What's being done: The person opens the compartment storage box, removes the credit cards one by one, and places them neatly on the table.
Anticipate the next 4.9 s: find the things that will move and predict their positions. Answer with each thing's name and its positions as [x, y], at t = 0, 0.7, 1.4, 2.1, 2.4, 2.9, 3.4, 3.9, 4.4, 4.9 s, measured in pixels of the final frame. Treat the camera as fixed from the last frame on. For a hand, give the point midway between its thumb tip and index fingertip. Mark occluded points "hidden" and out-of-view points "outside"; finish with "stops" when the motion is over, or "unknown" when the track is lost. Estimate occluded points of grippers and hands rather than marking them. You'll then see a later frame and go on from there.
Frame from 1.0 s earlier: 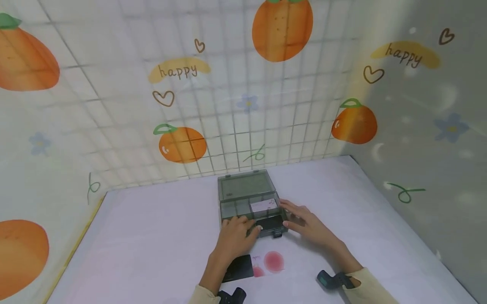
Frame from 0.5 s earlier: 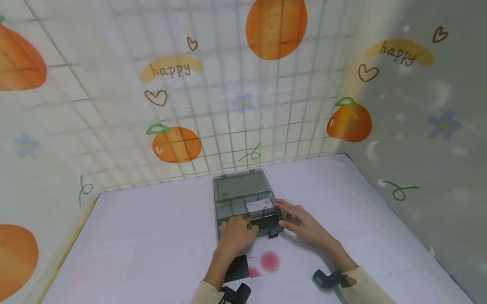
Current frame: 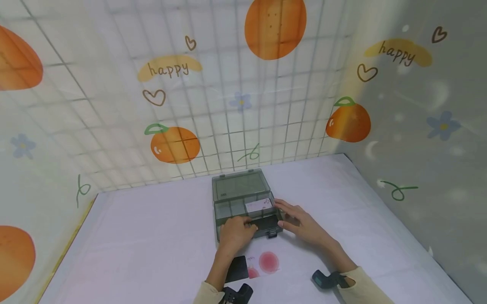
black credit card: [264, 223] [265, 221] [253, 215] [234, 246] [230, 262] [229, 280] [230, 292] [234, 294] stops
left hand: [252, 222] [253, 225] [238, 221] [218, 251] [214, 265] [211, 281] [211, 292] [215, 296] stops

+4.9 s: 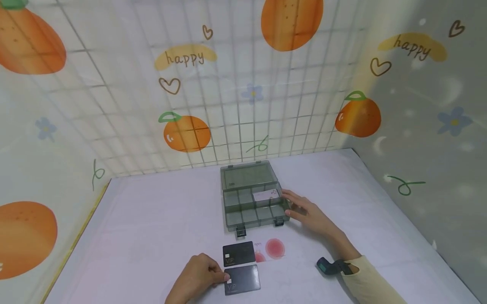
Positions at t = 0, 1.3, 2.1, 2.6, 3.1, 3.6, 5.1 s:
pale pink illustrated card: [266, 195] [266, 195] [266, 195] [266, 195] [267, 194] [268, 193] [263, 209]
left hand: [222, 279] [246, 196] [255, 194] [255, 193] [255, 192] [256, 196] [247, 212]

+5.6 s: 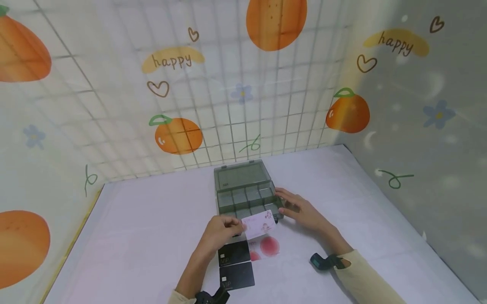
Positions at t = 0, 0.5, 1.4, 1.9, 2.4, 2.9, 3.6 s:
pale pink illustrated card: [259, 225] [261, 235] [265, 252] [269, 259] [270, 268] stops
left hand: [242, 227] [246, 237] [250, 254] [252, 261] [254, 267] stops

